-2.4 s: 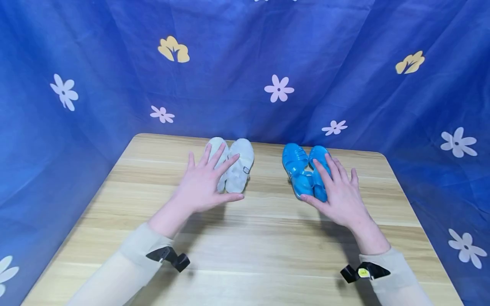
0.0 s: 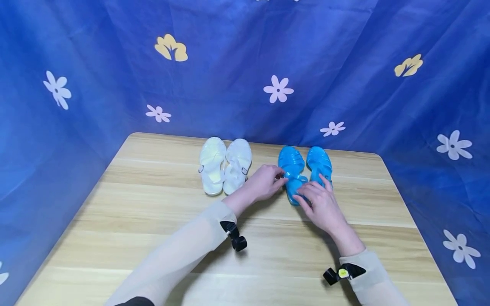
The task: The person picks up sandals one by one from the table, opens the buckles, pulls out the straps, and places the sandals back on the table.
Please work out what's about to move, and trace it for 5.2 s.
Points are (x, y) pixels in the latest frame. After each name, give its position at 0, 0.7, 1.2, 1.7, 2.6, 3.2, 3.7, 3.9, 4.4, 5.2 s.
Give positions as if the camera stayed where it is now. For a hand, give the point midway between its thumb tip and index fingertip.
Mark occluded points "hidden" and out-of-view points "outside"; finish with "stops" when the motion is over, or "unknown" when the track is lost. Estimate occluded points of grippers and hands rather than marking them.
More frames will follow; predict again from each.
blue sandal: (294, 174) (285, 188) (276, 197) stops
left hand: (275, 178) (263, 192) (254, 202) (250, 204) (253, 207) stops
right hand: (282, 197) (271, 215) (262, 226) (260, 212) (255, 204) (258, 207) stops

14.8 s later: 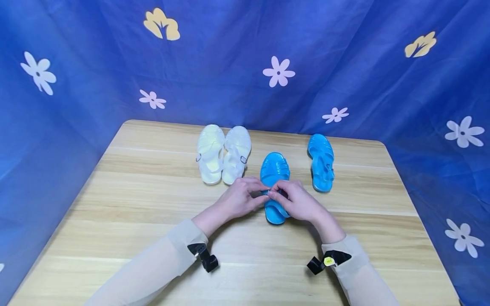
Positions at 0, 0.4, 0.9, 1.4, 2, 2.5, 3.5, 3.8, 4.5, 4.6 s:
blue sandal: (276, 186) (274, 186) (273, 186) (274, 186) (273, 186) (273, 186) (273, 186) (273, 186) (279, 177) (279, 175)
right hand: (257, 196) (261, 195) (258, 193) (265, 189) (274, 190) (268, 191) (271, 195) (265, 202) (274, 188) (274, 186)

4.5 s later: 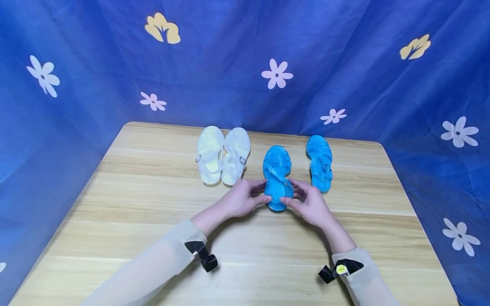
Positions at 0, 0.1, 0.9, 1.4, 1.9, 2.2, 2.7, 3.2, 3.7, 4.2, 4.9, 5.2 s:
blue sandal: (277, 178) (278, 176) (282, 161) stops
blue sandal: (320, 163) (320, 163) (320, 163) (320, 163) (320, 163) (320, 163) (320, 163) (320, 164) (318, 171) (318, 172) (315, 186) (313, 194)
left hand: (257, 190) (257, 186) (263, 168) (263, 168) (263, 170) (284, 176) (307, 177) (311, 182) (311, 186) (303, 176) (299, 192) (298, 200)
right hand: (273, 189) (273, 186) (279, 165) (280, 167) (290, 178) (312, 172) (320, 170) (316, 173) (315, 181) (315, 182) (314, 198) (312, 205)

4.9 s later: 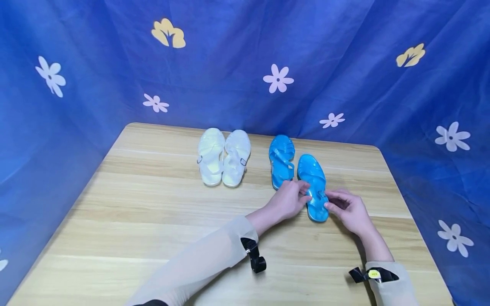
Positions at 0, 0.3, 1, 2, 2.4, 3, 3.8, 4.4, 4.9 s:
blue sandal: (314, 187) (313, 194) (312, 204) stops
left hand: (299, 193) (297, 200) (294, 210) (307, 205) (310, 213) (309, 215) stops
right hand: (313, 199) (311, 206) (310, 217) (312, 215) (311, 216) (309, 217) (314, 219) (313, 214) (313, 215)

